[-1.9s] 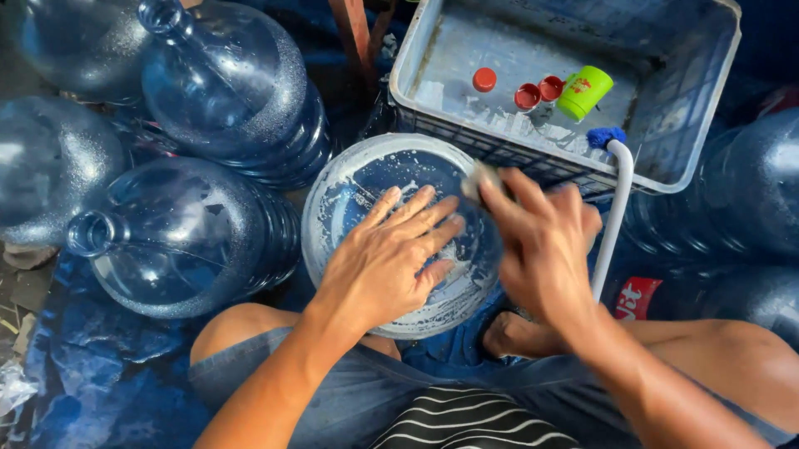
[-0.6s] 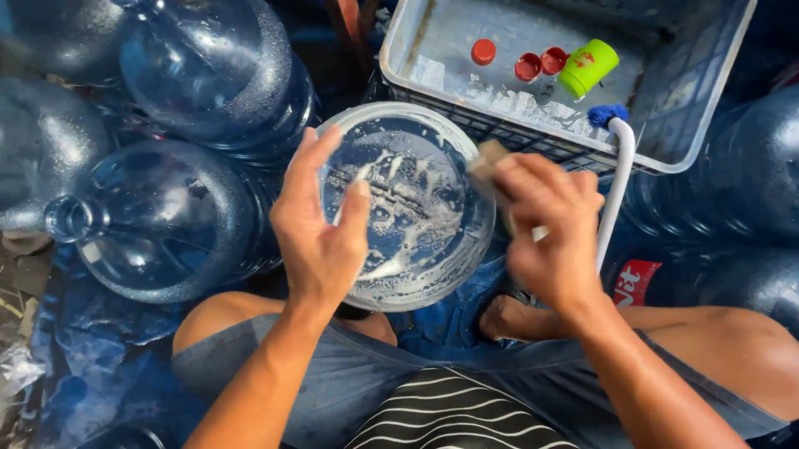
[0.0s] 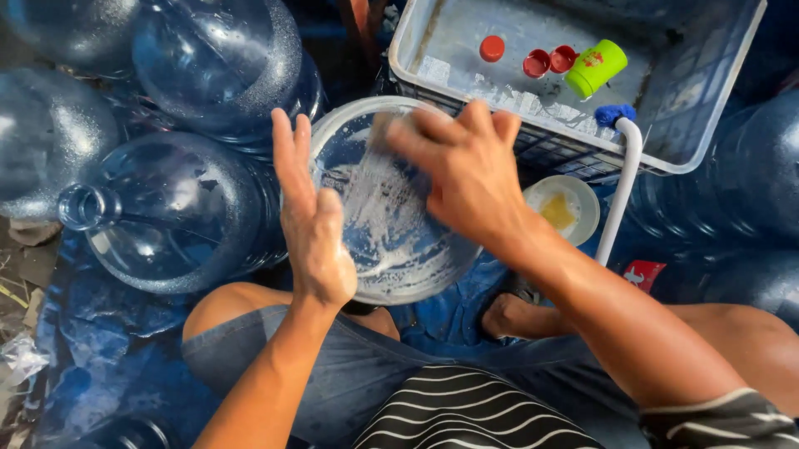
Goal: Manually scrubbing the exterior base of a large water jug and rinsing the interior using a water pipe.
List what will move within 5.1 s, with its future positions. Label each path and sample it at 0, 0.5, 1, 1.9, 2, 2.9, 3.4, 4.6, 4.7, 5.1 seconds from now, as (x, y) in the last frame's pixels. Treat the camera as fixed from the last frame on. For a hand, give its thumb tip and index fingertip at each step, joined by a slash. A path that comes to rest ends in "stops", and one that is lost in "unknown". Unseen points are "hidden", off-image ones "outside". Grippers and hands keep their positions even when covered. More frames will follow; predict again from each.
large blue water jug: (393, 202) (397, 208) (396, 202) (410, 173) (400, 170) (411, 183) (410, 180) (391, 176) (391, 169) (392, 151)
brown scouring pad: (387, 130) (559, 189) (553, 201) stops
lime green plastic mug: (595, 69) (595, 69) (595, 69) (595, 69) (586, 77) (546, 76) (527, 113) (583, 73) (595, 66) (543, 90)
left hand: (325, 205)/(278, 123) (344, 177)/(300, 126) (348, 179)/(307, 133) (353, 147)/(322, 123) (346, 145)/(304, 130) (344, 160)/(323, 116) (338, 158)/(320, 109) (323, 145)/(309, 115) (322, 143)/(303, 119) (327, 130)/(304, 101)
right hand: (454, 169)/(389, 133) (584, 215)/(556, 187) (523, 189)/(498, 158) (598, 47)/(627, 60) (571, 66)/(606, 65) (532, 100)/(535, 38) (552, 134)/(521, 54) (580, 101)/(590, 52) (597, 90)/(611, 46) (538, 115)/(546, 75)

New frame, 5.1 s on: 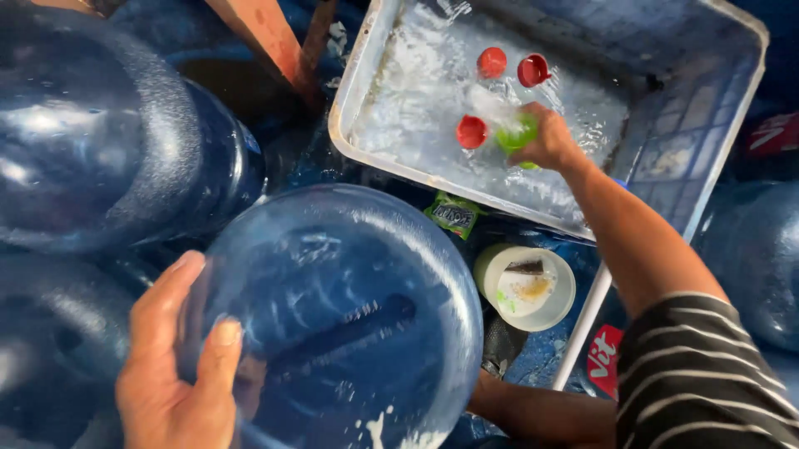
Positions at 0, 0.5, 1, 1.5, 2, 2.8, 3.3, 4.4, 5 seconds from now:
large blue water jug: (332, 327) (353, 357) (349, 335) (345, 310) (350, 340) (377, 307) (387, 311) (463, 251) (483, 315)
lime green plastic mug: (517, 132) (566, 219) (525, 320) (581, 337) (534, 140) (531, 141) (573, 323) (652, 269) outside
left hand: (229, 322)/(194, 263) (246, 322)/(209, 286) (233, 328)/(210, 278) (228, 322)/(193, 277) (259, 327)/(217, 265) (281, 304)/(247, 225) (283, 306)/(241, 234) (334, 320)/(352, 308) (242, 363)/(309, 297)
right hand: (511, 161)/(521, 115) (529, 255)/(568, 174) (540, 322)/(524, 316) (475, 294)/(488, 362) (525, 180)/(547, 116) (514, 177)/(531, 109) (548, 300)/(605, 299) (567, 265)/(723, 264) (786, 223)/outside

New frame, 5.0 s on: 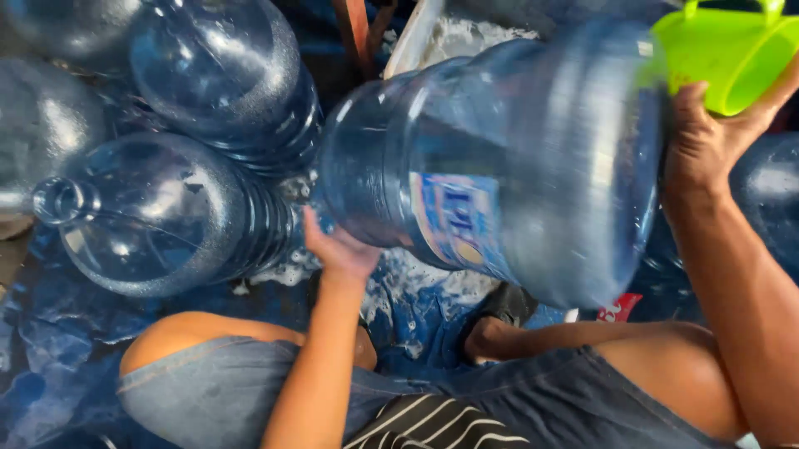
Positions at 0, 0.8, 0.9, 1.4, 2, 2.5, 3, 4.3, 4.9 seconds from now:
large blue water jug: (487, 168) (408, 177) (421, 170) (424, 132) (427, 133) (439, 136) (447, 132) (445, 134) (418, 167)
lime green plastic mug: (727, 56) (573, 58) (552, 51) (512, 62) outside outside (565, 80) outside (560, 72)
white pipe with blue brush tip: (572, 314) (572, 314) (572, 314) (572, 314) (572, 314) (572, 314) (572, 314) (572, 314) (624, 199)
left hand: (306, 209)/(356, 181) (402, 141)/(387, 123) (438, 143)/(422, 128) (471, 130)/(454, 93) (481, 88)/(465, 73) (469, 90)/(470, 69) (484, 109)/(483, 90) (481, 121)/(487, 108) (442, 174)/(454, 161)
right hand: (695, 80)/(792, 45) (531, 116)/(565, 70) (532, 113)/(549, 64) (519, 111)/(524, 81) (488, 37)/outside outside (550, 117)/(544, 96) (554, 47)/(597, 6) (596, 281)/(621, 266)

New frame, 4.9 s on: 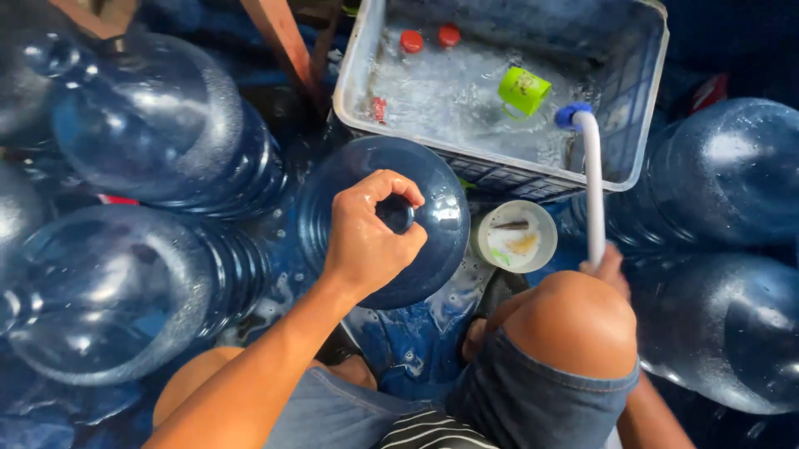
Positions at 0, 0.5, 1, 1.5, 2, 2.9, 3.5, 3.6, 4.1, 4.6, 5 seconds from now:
large blue water jug: (383, 222) (365, 283) (365, 283) (387, 287) (406, 290) (401, 278) (399, 286) (401, 289) (403, 288) (407, 298) (400, 287)
white pipe with blue brush tip: (595, 206) (589, 161) (607, 279) (609, 294) (548, 303) (504, 291) (498, 295) (505, 310) (507, 290) (508, 311) (524, 305)
left hand: (409, 222)/(419, 210) (386, 236)/(375, 182) (463, 286)/(473, 119) (526, 286)/(553, 27) (464, 318)/(481, 274) (499, 300)/(495, 258) (466, 307)/(474, 292) (474, 316)/(482, 300) (498, 302)/(494, 278) (476, 307)/(485, 294) (491, 320)/(493, 295)
right hand: (583, 282)/(604, 263) (662, 204)/(648, 190) (751, 333)/(729, 298) (719, 334)/(688, 286) (667, 320)/(633, 272) (521, 319)/(563, 278) (510, 343)/(581, 306) (541, 327)/(594, 313) (550, 305)/(582, 302) (552, 313)/(567, 291) (578, 314)/(600, 321)

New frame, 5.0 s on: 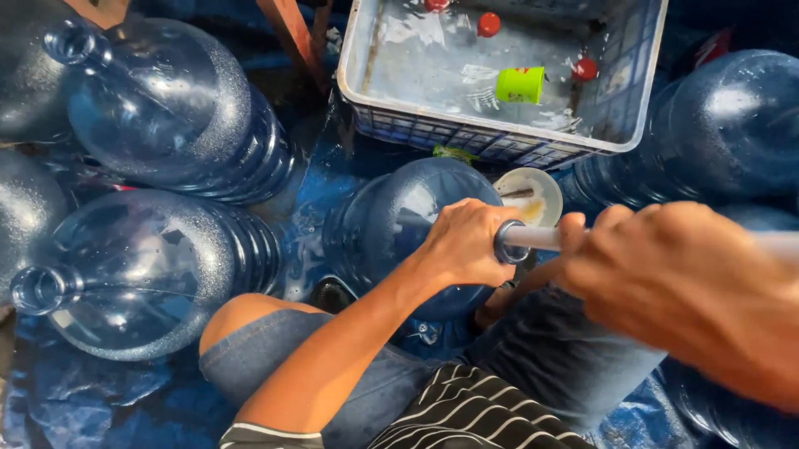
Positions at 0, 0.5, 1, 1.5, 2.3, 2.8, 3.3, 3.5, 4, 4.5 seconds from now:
large blue water jug: (418, 237) (419, 230) (425, 242) (421, 226) (416, 202) (424, 209) (421, 201) (423, 201) (418, 196) (417, 197)
white pipe with blue brush tip: (539, 237) (533, 237) (548, 241) (531, 235) (514, 199) (511, 212) (511, 212) (515, 219) (495, 193) (512, 201)
left hand: (505, 266)/(505, 243) (500, 250)/(506, 220) (504, 267)/(507, 245) (523, 256)/(510, 230) (469, 228)/(479, 214) (479, 241)/(487, 224) (478, 234)/(486, 219) (482, 236)/(492, 220) (458, 224)/(467, 207) (477, 224)/(484, 210)
right hand: (589, 246)/(610, 251) (559, 247)/(572, 221) (566, 269)/(627, 247) (601, 252)/(594, 250) (550, 198)/(584, 201) (524, 236)/(573, 205) (559, 204)/(589, 235) (559, 213)/(576, 226) (529, 186)/(575, 210) (553, 196)/(575, 192)

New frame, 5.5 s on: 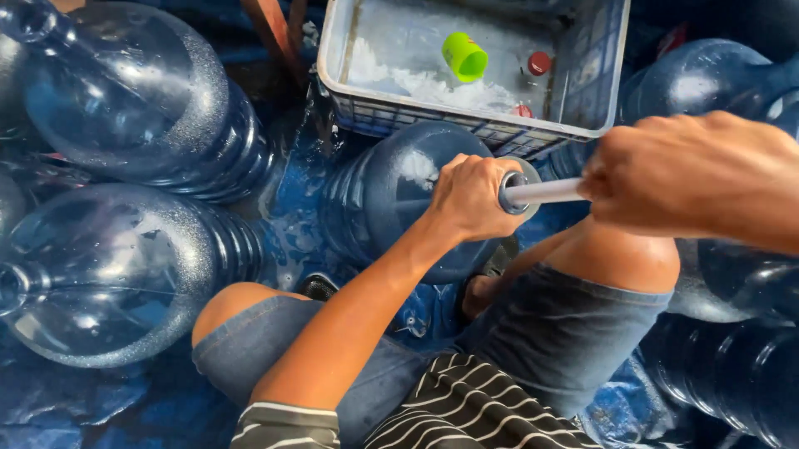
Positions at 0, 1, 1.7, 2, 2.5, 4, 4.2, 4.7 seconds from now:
large blue water jug: (415, 202) (409, 219) (403, 207) (407, 207) (405, 221) (407, 212) (405, 210) (398, 213)
white pipe with blue brush tip: (549, 191) (538, 217) (528, 195) (513, 193) (554, 221) (569, 265) (543, 226) (544, 230)
left hand: (522, 211)/(525, 190) (499, 237)/(514, 218) (507, 222)/(509, 195) (497, 213)/(494, 193) (522, 238)/(520, 214) (521, 248)/(517, 225) (521, 243)/(512, 219) (506, 240)/(517, 215)
right hand: (601, 187)/(609, 212) (597, 219)/(608, 221) (580, 197)/(600, 199) (564, 205)/(579, 190) (596, 213)/(587, 218) (627, 287)/(622, 297) (601, 242)/(572, 204) (582, 219)/(566, 222)

